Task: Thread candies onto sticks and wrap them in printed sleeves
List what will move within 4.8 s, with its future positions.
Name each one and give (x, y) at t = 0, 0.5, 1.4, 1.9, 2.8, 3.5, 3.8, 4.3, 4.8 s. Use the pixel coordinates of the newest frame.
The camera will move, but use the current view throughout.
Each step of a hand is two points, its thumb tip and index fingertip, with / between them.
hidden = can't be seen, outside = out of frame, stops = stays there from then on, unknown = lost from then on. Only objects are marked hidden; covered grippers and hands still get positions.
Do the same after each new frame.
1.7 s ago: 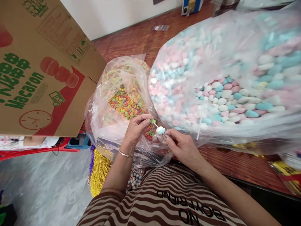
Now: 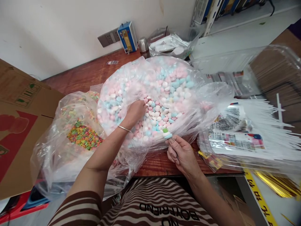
white stick with blue-white candy (candy skewer): (168, 136) (168, 136) (171, 136) (170, 136) (159, 139) (158, 140) (157, 138) (150, 140) (132, 152)
green candy ring: (165, 131) (165, 131) (169, 131) (168, 131) (156, 134) (156, 135) (156, 133) (147, 136) (126, 143)
pink-white macaron candy: hidden hidden hidden hidden (149, 123) (152, 126) (152, 127) (143, 133) (121, 141)
left hand: (144, 107)/(144, 110) (149, 110)/(151, 111) (148, 109)/(151, 110) (149, 118)/(151, 118) (151, 125)/(148, 119) (154, 130)/(153, 123) (155, 132)/(155, 126) (134, 127)/(142, 121) (119, 138)/(129, 143)
right hand: (169, 139)/(167, 144) (170, 139)/(168, 144) (173, 139)/(172, 146) (172, 139)/(171, 145) (161, 146)/(164, 154) (159, 145)/(162, 153) (157, 143)/(160, 151) (152, 145)/(153, 149) (136, 163)/(142, 163)

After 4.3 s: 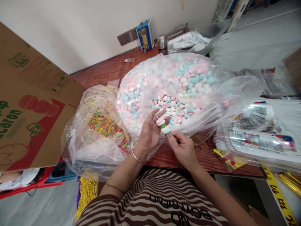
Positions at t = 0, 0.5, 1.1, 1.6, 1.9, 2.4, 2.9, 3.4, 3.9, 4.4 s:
white stick with blue-white candy (candy skewer): (166, 130) (149, 139) (123, 138) (122, 135) (122, 135) (122, 134) (120, 133) (120, 134) (122, 136) (130, 135)
green candy ring: (163, 126) (142, 132) (122, 137) (121, 134) (121, 134) (122, 133) (119, 132) (119, 133) (121, 135) (129, 135)
pink-white macaron candy: (161, 122) (138, 129) (120, 135) (119, 131) (119, 132) (119, 131) (117, 130) (117, 131) (119, 132) (127, 132)
yellow candy ring: hidden hidden hidden hidden hidden hidden (104, 124) (108, 128) (111, 128) (124, 130)
left hand: (154, 115)/(160, 111) (139, 123)/(146, 131) (102, 124)/(105, 123) (108, 123)/(110, 124) (107, 124)/(109, 124) (109, 124)/(112, 124) (108, 123)/(107, 122) (112, 127)/(111, 126) (113, 130)/(110, 128) (122, 129)/(121, 128)
right hand: (168, 135)/(168, 139) (152, 149)/(156, 151) (127, 144)/(128, 147) (125, 140)/(126, 143) (125, 140)/(126, 142) (126, 140)/(126, 143) (124, 139)/(125, 142) (124, 140)/(125, 144) (127, 141)/(128, 146) (135, 143)/(136, 147)

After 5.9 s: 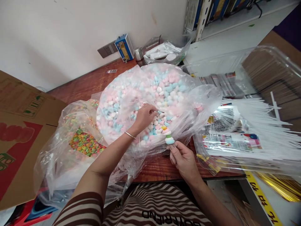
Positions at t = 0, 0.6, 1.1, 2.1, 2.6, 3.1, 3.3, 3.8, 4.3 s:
white stick with blue-white candy (candy skewer): (168, 136) (168, 135) (166, 137) (158, 126) (160, 126) (156, 131) (150, 145) (142, 156) (137, 160)
green candy ring: (168, 136) (168, 134) (166, 136) (158, 125) (159, 124) (156, 129) (149, 144) (141, 156) (137, 160)
pink-white macaron candy: (166, 132) (166, 131) (164, 132) (155, 120) (158, 119) (155, 125) (146, 140) (138, 152) (134, 156)
yellow candy ring: (165, 127) (164, 127) (163, 128) (153, 115) (155, 115) (152, 120) (143, 136) (134, 149) (130, 152)
blue-white macaron candy: hidden hidden hidden (152, 136) (152, 136) (143, 134) (134, 133) (127, 144) (123, 146)
left hand: (155, 113)/(156, 112) (156, 114)/(156, 113) (159, 111)/(160, 112) (152, 133)/(152, 130) (150, 135)/(152, 131) (146, 137)/(146, 129) (137, 136)/(136, 129) (130, 150)/(129, 138) (127, 151)/(125, 141)
right hand: (170, 145)/(170, 153) (169, 143)/(169, 151) (167, 145)/(168, 153) (154, 138)/(156, 138) (154, 138)/(156, 138) (158, 142)/(156, 147) (154, 156)/(157, 166) (148, 167)/(153, 177) (143, 172)/(148, 182)

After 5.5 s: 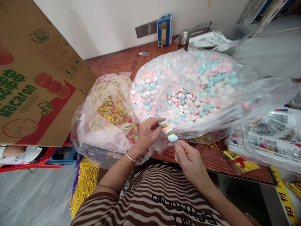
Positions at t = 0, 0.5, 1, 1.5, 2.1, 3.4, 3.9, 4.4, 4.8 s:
white stick with blue-white candy (candy skewer): (170, 134) (165, 133) (162, 135) (160, 141) (140, 146) (145, 153) (145, 147) (148, 155) (149, 154)
green candy ring: (170, 134) (165, 133) (162, 135) hidden hidden hidden (145, 147) (147, 146) (148, 144)
pink-white macaron candy: (167, 130) (163, 129) (160, 131) hidden hidden (144, 149) (143, 143) (147, 152) (149, 151)
yellow candy ring: (165, 127) (161, 126) (159, 128) hidden hidden hidden (140, 140) (142, 138) (143, 136)
blue-white macaron candy: (163, 123) (159, 122) (157, 123) (152, 128) (129, 134) (137, 138) (137, 134) (141, 140) (143, 140)
left hand: (160, 127)/(166, 120) (155, 117)/(158, 120) (156, 121)/(159, 122) (153, 123)/(157, 129) (127, 128)/(133, 133) (135, 137)/(141, 138) (119, 134)/(136, 135) (135, 140)/(144, 141) (138, 141)/(146, 143)
right hand: (175, 143)/(177, 155) (169, 144)/(170, 154) (166, 146)/(164, 153) (162, 151)/(164, 157) (149, 161)/(148, 158) (150, 164)/(152, 170) (151, 162)/(148, 157) (153, 165)/(153, 170) (154, 164)/(154, 170)

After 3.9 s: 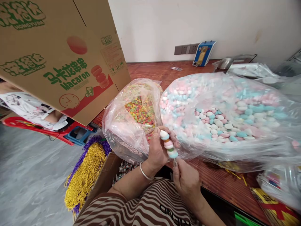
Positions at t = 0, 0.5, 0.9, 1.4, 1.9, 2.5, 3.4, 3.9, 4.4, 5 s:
white stick with blue-white candy (candy skewer): (170, 149) (174, 156) (175, 156) (174, 147) (176, 151) (171, 146) (172, 152) (200, 150) (212, 148) (198, 134)
green candy ring: (170, 149) (172, 148) (173, 148) (174, 147) (173, 147) (172, 146) (172, 153) (200, 150) (212, 148) (198, 134)
pink-white macaron candy: (168, 144) (173, 153) (175, 154) (173, 142) (174, 148) (170, 142) (170, 149) (199, 144) (212, 143) (198, 131)
yellow candy ring: (166, 141) (168, 140) (169, 139) (171, 138) (170, 138) (168, 138) (167, 145) (199, 140) (212, 139) (197, 127)
blue-white macaron candy: (165, 135) (170, 141) (171, 141) (169, 132) (172, 137) (166, 133) (164, 140) (198, 135) (211, 134) (196, 124)
left hand: (157, 128)/(169, 134) (169, 138)/(174, 143) (171, 139)/(175, 145) (159, 123)/(176, 123) (174, 131)/(178, 139) (159, 125)/(172, 126) (161, 135)/(170, 136) (180, 141)/(185, 142) (192, 149)/(193, 147) (194, 143)/(190, 140)
right hand: (175, 165)/(170, 159) (176, 168)/(173, 174) (177, 168)/(174, 174) (179, 160)/(177, 168) (178, 162)/(175, 169) (176, 155)/(175, 165) (177, 164)/(176, 171) (204, 166)/(199, 166) (216, 164)/(209, 165) (213, 154)/(211, 158)

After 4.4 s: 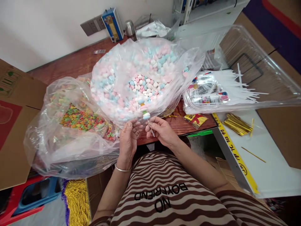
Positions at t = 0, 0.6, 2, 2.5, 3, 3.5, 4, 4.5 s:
white stick with blue-white candy (candy skewer): (145, 112) (138, 106) stops
green candy ring: (145, 112) (138, 106) stops
pink-white macaron candy: (143, 108) (136, 104) stops
yellow candy ring: (142, 105) (135, 101) stops
blue-white macaron candy: (141, 101) (133, 99) stops
clear printed plastic sleeve: hidden hidden (174, 106) (149, 118) (147, 120) (142, 118) (143, 121) (146, 120)
left hand: (132, 123)/(136, 120) (132, 116)/(132, 116) (187, 124)/(186, 104) (153, 114)/(150, 117) (149, 114)/(146, 115) (140, 112)/(139, 115) (146, 114)/(142, 120) (143, 114)/(143, 118)
right hand: (148, 123)/(150, 125) (149, 115)/(151, 118) (195, 106)/(186, 112) (160, 117)/(162, 119) (156, 117)/(165, 126) (158, 114)/(156, 118) (154, 122)/(151, 112) (159, 118)/(151, 120)

